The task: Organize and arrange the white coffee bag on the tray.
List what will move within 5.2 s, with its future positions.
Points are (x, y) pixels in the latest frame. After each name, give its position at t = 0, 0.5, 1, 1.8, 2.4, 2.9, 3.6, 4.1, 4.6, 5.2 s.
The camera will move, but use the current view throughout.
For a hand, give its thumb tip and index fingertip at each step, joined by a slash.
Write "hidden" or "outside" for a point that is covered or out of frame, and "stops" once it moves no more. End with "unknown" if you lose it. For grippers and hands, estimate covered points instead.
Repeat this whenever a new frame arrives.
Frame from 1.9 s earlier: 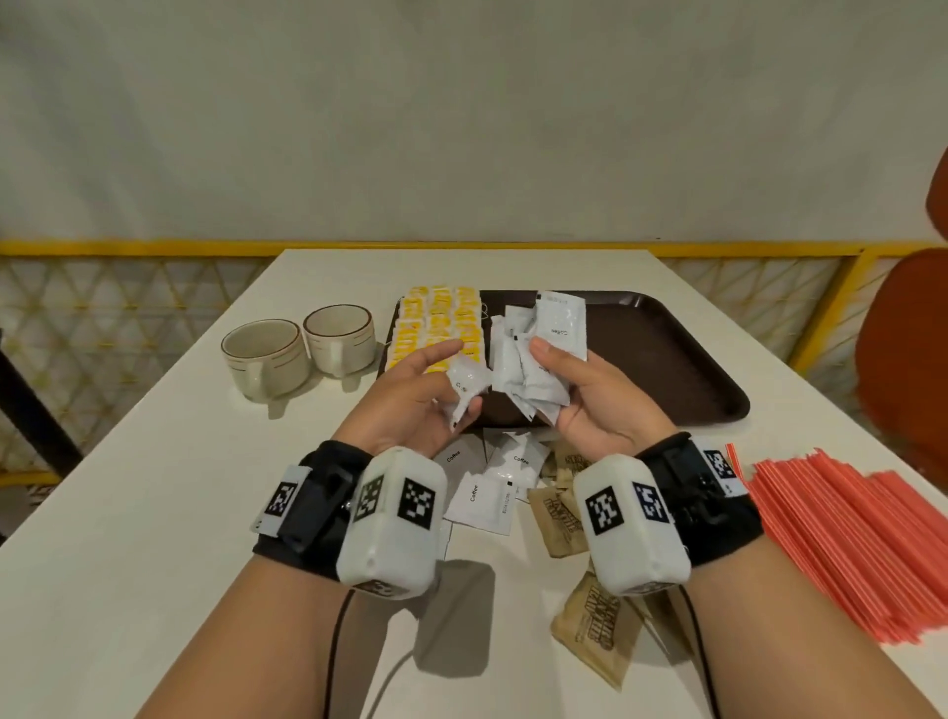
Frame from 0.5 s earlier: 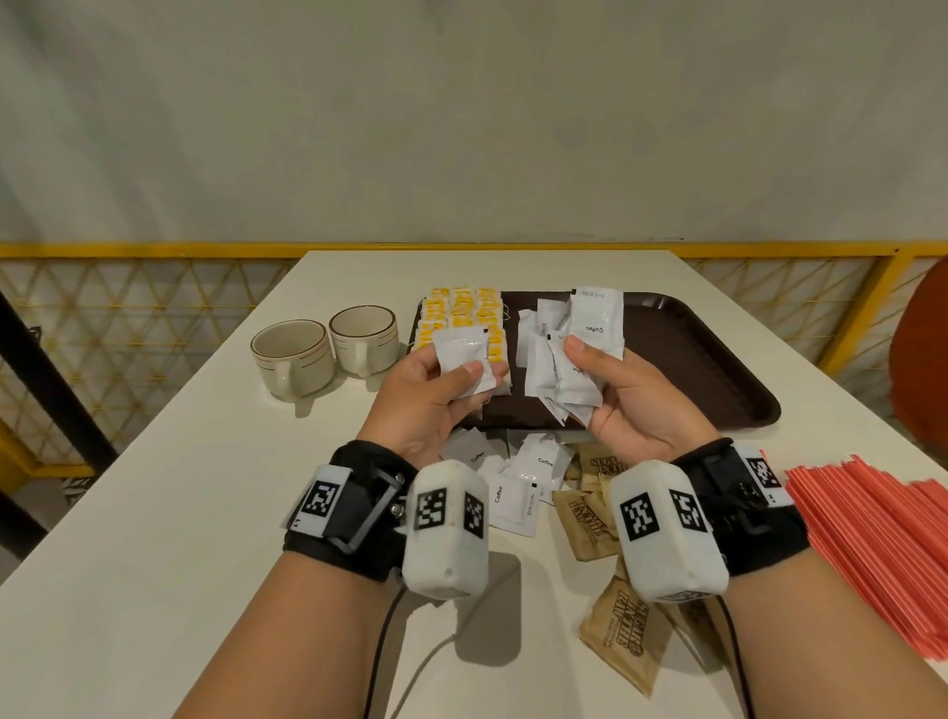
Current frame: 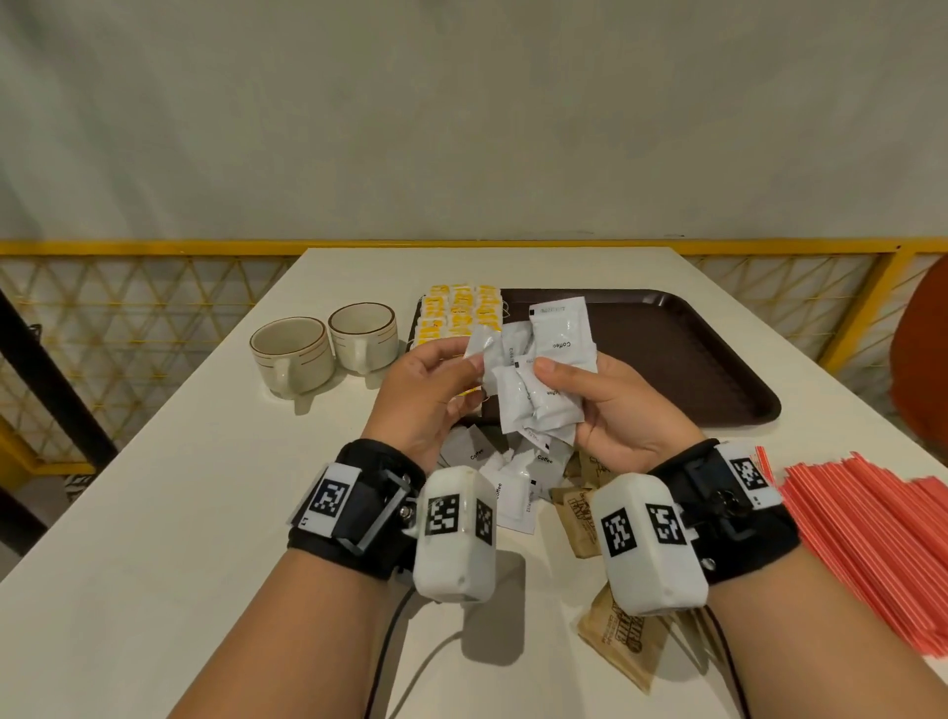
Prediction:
fanned bunch of white coffee sachets: (542, 371) (553, 362) (535, 386) (531, 406) (565, 359) (533, 385) (554, 363) (532, 392) (534, 389) (515, 416)
stack of white coffee sachets: (480, 353) (432, 384) (460, 411) (473, 423) (460, 393) (456, 380) (456, 398) (466, 414) (440, 372) (455, 393)
left hand: (482, 363)/(486, 346) (443, 331)/(450, 339) (472, 326)/(504, 352) (502, 357)/(521, 384) (466, 392)/(477, 343) (486, 369)/(490, 350) (468, 381)/(470, 374) (510, 378)/(508, 392) (479, 386)/(462, 337) (473, 339)/(494, 346)
right hand: (539, 365)/(517, 339) (546, 359)/(524, 333) (533, 386)/(510, 363) (522, 410)/(505, 385) (561, 352)/(542, 330) (531, 380)/(509, 356) (553, 358)/(538, 334) (529, 396)/(511, 368) (530, 390)/(511, 363) (506, 416)/(490, 385)

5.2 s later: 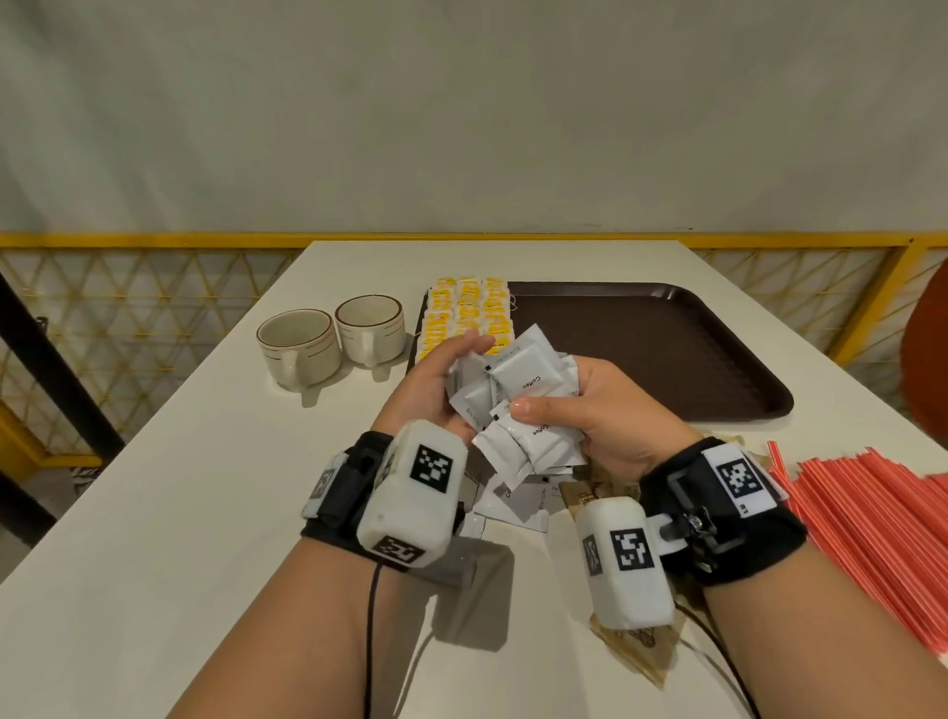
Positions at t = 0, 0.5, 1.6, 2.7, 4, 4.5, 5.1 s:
fanned bunch of white coffee sachets: (526, 409) (539, 386) (541, 384) (531, 411) (565, 363) (560, 369) (578, 355)
stack of white coffee sachets: (465, 385) (471, 369) (477, 401) (457, 409) (467, 387) (453, 380) (473, 385)
left hand: (483, 331)/(504, 339) (492, 343)/(510, 324) (508, 387)/(518, 380) (480, 330)/(517, 363) (500, 365)/(487, 364) (489, 352)/(486, 346) (512, 359)/(510, 342)
right hand: (517, 409)/(500, 377) (530, 389)/(510, 361) (533, 389)/(522, 365) (523, 419)/(501, 393) (549, 360)/(541, 334) (540, 372)/(530, 344) (560, 346)/(556, 324)

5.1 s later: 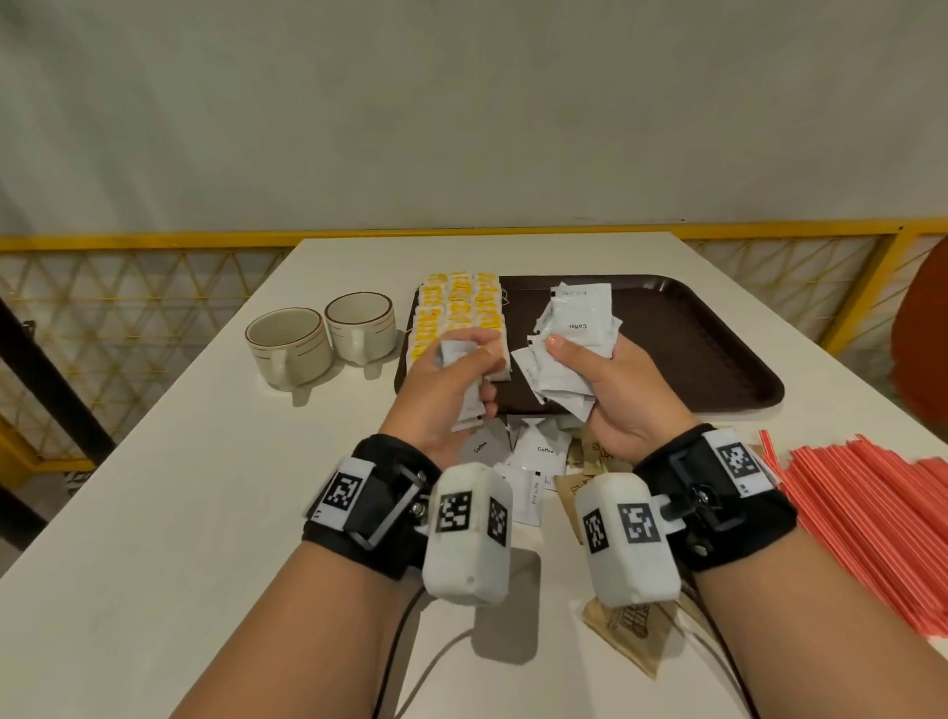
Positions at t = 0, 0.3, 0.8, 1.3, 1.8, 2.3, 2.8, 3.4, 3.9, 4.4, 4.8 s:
fanned bunch of white coffee sachets: (569, 348) (564, 353) (560, 353) (546, 389) (562, 364) (543, 391) (539, 392) (552, 363) (535, 402) (555, 375) (544, 392)
stack of white coffee sachets: (464, 381) (468, 382) (455, 381) (477, 421) (470, 387) (458, 361) (458, 360) (455, 377) (469, 412) (480, 398) (454, 377)
left hand: (503, 354)/(500, 337) (508, 370)/(500, 350) (485, 344)/(480, 336) (508, 355)/(531, 381) (498, 378)/(502, 351) (508, 352)/(484, 319) (494, 356)/(482, 323) (486, 347)/(477, 330) (485, 339)/(514, 371) (511, 389)/(518, 380) (488, 355)/(484, 338)
right hand: (550, 339)/(547, 318) (544, 347)/(543, 320) (538, 349)/(528, 321) (518, 398)/(500, 366) (535, 366)/(521, 349) (513, 406)/(497, 382) (510, 409)/(493, 377) (526, 366)/(515, 331) (509, 414)/(489, 379) (525, 378)/(515, 348) (515, 397)/(499, 362)

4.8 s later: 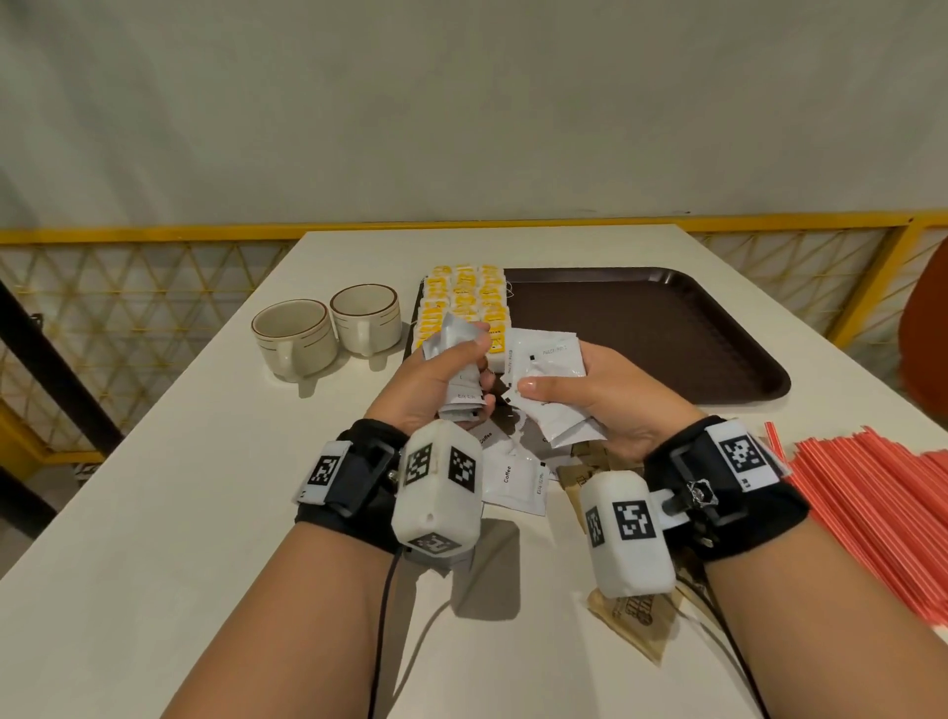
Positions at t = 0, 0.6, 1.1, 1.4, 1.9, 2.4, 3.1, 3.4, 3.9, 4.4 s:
fanned bunch of white coffee sachets: (550, 383) (555, 377) (569, 366) (553, 381) (550, 380) (571, 368) (568, 368) (583, 364) (583, 357) (552, 381)
stack of white coffee sachets: (459, 368) (437, 356) (482, 387) (482, 379) (465, 368) (457, 366) (484, 378) (467, 372) (467, 370) (488, 364)
left hand: (493, 346)/(489, 329) (454, 332)/(446, 314) (507, 328)/(518, 345) (514, 340)/(519, 342) (491, 355)/(494, 347) (492, 354)/(485, 343) (515, 358)/(520, 357) (503, 356)/(500, 351) (495, 342)/(493, 339) (515, 326)/(508, 326)
right hand: (520, 388)/(504, 353) (524, 369)/(512, 353) (538, 354)/(529, 339) (519, 376)/(508, 359) (521, 375)/(516, 347) (538, 357)/(536, 336) (535, 351)/(529, 346) (549, 329)/(544, 335) (547, 332)/(548, 320) (510, 376)/(510, 368)

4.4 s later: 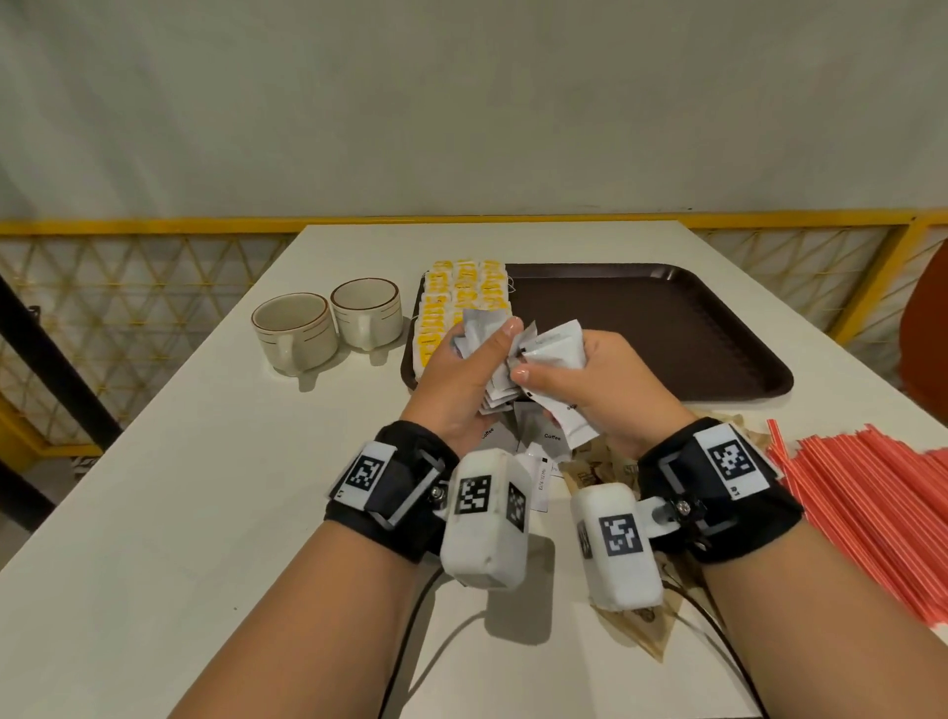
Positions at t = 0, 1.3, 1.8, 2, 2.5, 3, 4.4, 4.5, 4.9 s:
fanned bunch of white coffee sachets: (555, 377) (564, 368) (567, 403) (567, 411) (558, 389) hidden hidden hidden hidden
stack of white coffee sachets: (490, 359) (475, 361) (511, 389) (509, 391) (511, 381) (464, 353) (473, 360) stops
left hand: (519, 321)/(511, 321) (505, 344)/(514, 349) (556, 358)/(549, 367) (563, 368)/(551, 368) (552, 383)/(553, 365) (495, 336)/(499, 338) (491, 330)/(509, 320) (479, 316)/(504, 309) (460, 293)/(501, 305)
right hand: (513, 371)/(512, 363) (553, 359)/(550, 343) (550, 370)/(536, 367) (542, 379)/(528, 368) (550, 344)/(536, 311) (542, 333)/(532, 319) (477, 419)/(435, 282) (479, 405)/(439, 283) (471, 417)/(436, 290)

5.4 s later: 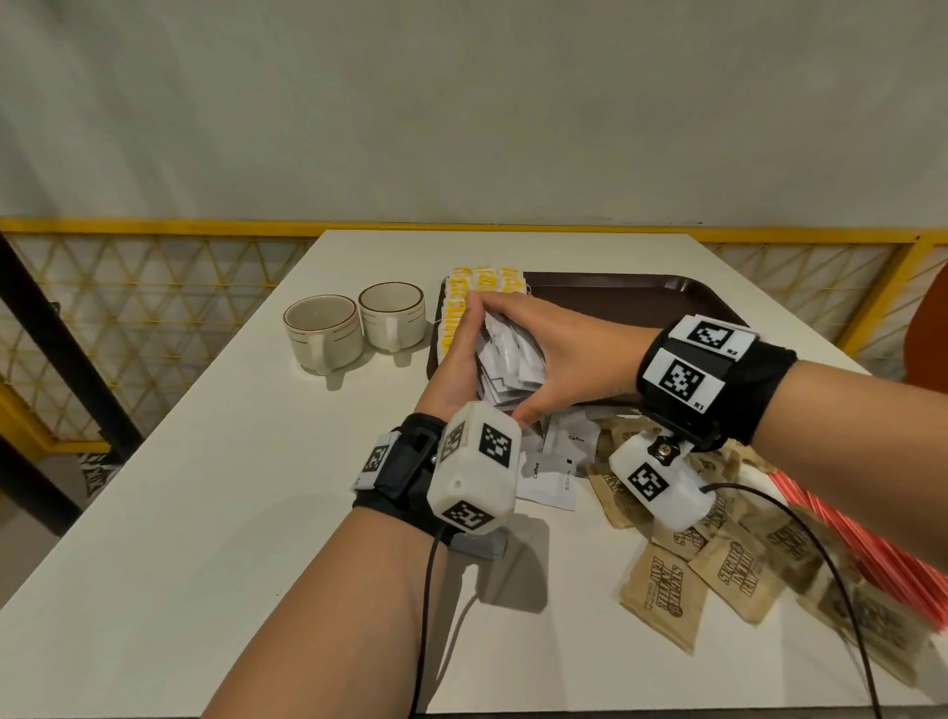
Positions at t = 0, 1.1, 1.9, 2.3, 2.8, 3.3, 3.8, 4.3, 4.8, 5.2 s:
stack of white coffee sachets: (508, 362) (507, 360) (510, 355) (512, 352) (510, 349) (510, 351) (507, 353) (504, 356) (482, 348) (469, 250)
single white coffee sachet: hidden hidden hidden hidden hidden hidden (540, 335) (541, 339) (534, 323) (580, 258)
left hand: (477, 293)/(539, 304) (454, 287)/(538, 305) (500, 292)/(534, 320) (475, 288)/(532, 318) (543, 327)/(542, 319) (551, 337)/(546, 315) (545, 336)/(558, 319) (537, 338)/(557, 323) (509, 315)/(512, 314) (494, 251)/(493, 244)
right hand: (501, 421)/(470, 294) (499, 410)/(467, 318) (492, 405)/(471, 333) (492, 402)/(468, 325) (496, 399)/(471, 313) (547, 339)/(515, 301) (552, 333)/(518, 299) (550, 333)/(519, 308) (551, 322)/(539, 312) (587, 256)/(580, 233)

